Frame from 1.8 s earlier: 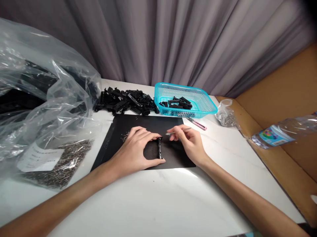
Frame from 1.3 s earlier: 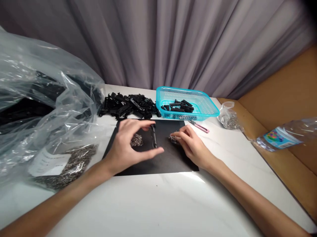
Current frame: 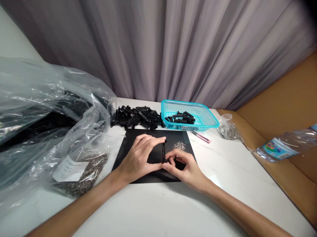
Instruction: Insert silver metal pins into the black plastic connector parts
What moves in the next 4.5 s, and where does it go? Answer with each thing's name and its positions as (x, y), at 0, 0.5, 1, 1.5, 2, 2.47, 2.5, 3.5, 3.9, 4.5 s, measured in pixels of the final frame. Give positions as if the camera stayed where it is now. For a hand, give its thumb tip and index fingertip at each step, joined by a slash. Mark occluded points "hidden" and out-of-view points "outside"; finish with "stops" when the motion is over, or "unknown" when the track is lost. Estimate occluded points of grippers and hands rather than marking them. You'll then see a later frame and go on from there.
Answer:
black plastic connector: (163, 152) (188, 117) hidden hidden hidden hidden hidden hidden hidden hidden
black plastic connector: hidden hidden hidden (141, 125) (143, 133) (131, 129) (129, 129) (136, 131) (144, 134) (151, 133)
left hand: (164, 160)/(166, 142) (147, 138)/(143, 129) (139, 135)/(136, 128) (138, 132)/(135, 127) (139, 137)/(138, 136) (135, 127)/(134, 128) (134, 125)/(133, 127) (142, 127)/(131, 127) (138, 124)/(145, 128) (154, 136)/(157, 122)
right hand: (163, 165)/(165, 162) (191, 124)/(192, 125) (152, 126)/(151, 125) (143, 120)/(144, 121) (153, 137)/(152, 138) (150, 162)/(144, 153) (150, 162)/(144, 153) (163, 147)/(160, 148) (171, 150)/(166, 141) (171, 149)/(168, 151)

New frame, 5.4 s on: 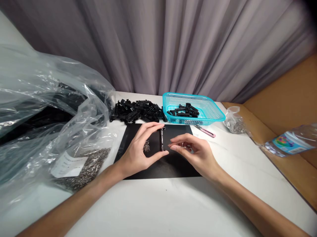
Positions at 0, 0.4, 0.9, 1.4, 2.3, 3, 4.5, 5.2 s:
black plastic connector: (161, 140) (162, 144) (163, 144) (163, 145) (164, 147) (164, 151) (164, 148) (164, 146)
thin pick tool: hidden hidden (181, 160) (180, 165) (184, 157) hidden (174, 151) (191, 139)
left hand: (167, 152)/(167, 127) (166, 154)/(165, 133) (162, 152)/(166, 133) (162, 153)/(167, 134) (162, 153)/(169, 135) (165, 156)/(169, 140) (166, 155)/(165, 139) (167, 157)/(165, 138)
right hand: (174, 148)/(171, 143) (175, 148)/(168, 151) (172, 153)/(168, 150) (171, 156)/(167, 146) (169, 159)/(169, 160) (164, 160)/(172, 161) (176, 147)/(174, 154) (197, 126)/(191, 134)

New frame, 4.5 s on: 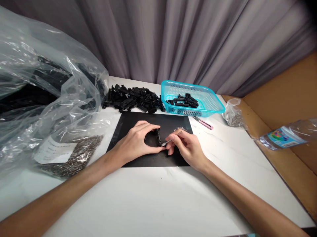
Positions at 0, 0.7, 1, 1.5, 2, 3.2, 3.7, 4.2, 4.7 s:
black plastic connector: (159, 138) (159, 136) (159, 136) (159, 135) (159, 135) (160, 138) (162, 141) (164, 143) (165, 145)
thin pick tool: (169, 141) (187, 129) (194, 125) (203, 119) hidden hidden hidden hidden hidden
left hand: (161, 145)/(161, 129) (162, 147)/(161, 128) (161, 146)/(161, 127) (162, 145)/(161, 126) (161, 145)/(162, 126) (163, 148)/(164, 129) (166, 153)/(167, 132) (167, 156)/(165, 134) (170, 159)/(166, 135)
right hand: (171, 137)/(169, 143) (195, 116)/(188, 125) (188, 127)/(182, 125) (183, 129)/(180, 123) (176, 137)/(172, 132) (179, 130)/(179, 131) (175, 134)/(176, 135) (175, 134)/(172, 134) (173, 135)/(170, 137)

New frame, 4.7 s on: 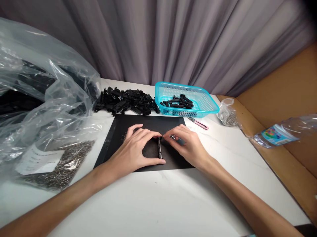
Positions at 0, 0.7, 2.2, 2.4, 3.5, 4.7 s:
right hand: (167, 138)/(164, 140) (162, 138)/(159, 140) (164, 141)/(159, 143) (175, 129)/(167, 130) (160, 139)/(165, 140) (167, 134)/(168, 139)

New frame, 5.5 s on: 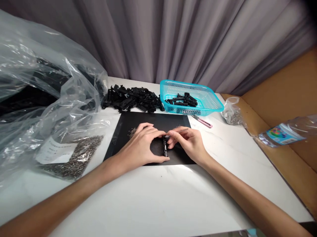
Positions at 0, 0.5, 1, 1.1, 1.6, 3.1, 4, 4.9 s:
black plastic connector: (165, 147) (165, 145) (161, 135) (160, 134) (190, 101) hidden hidden hidden
black plastic connector: hidden hidden hidden hidden hidden (131, 113) (131, 116) (124, 111)
thin pick tool: (172, 134) (187, 131) (168, 139) (164, 143) hidden (155, 153) hidden (135, 142)
left hand: (169, 160)/(166, 137) (167, 159)/(166, 136) (160, 146)/(161, 128) (159, 144)/(161, 126) (145, 125)/(144, 117) (142, 117)/(138, 114) (128, 108)/(123, 108) (129, 109)/(130, 104)
right hand: (170, 133)/(168, 137) (188, 119)/(185, 132) (163, 140)/(166, 150) (160, 143)/(164, 150) (192, 105)/(193, 103) (151, 139)/(144, 135) (124, 137)/(123, 131) (131, 132)/(129, 136)

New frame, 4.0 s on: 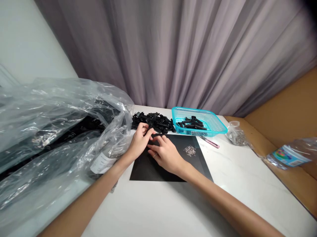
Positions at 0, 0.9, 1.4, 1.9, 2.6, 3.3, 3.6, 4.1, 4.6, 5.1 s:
black plastic connector: (155, 135) (150, 131) (149, 130) (151, 131) (171, 147) (176, 153) stops
thin pick tool: hidden (158, 157) (158, 161) (172, 161) (194, 161) (194, 162) stops
left hand: (154, 129)/(149, 129) (154, 130)/(154, 125) (155, 131)/(154, 123) (158, 134)/(154, 122) (177, 161)/(173, 136) (172, 159)/(181, 144) (173, 158)/(181, 143) (173, 157)/(182, 141) (172, 156)/(183, 139) (172, 159)/(183, 140)
right hand: (150, 152)/(148, 147) (155, 148)/(153, 151) (154, 153)/(152, 155) (163, 147)/(163, 148) (181, 154)/(179, 154) (179, 157)/(178, 157) (179, 158)/(177, 159) (179, 158)/(178, 160) (179, 160)/(177, 159) (179, 161)/(176, 163)

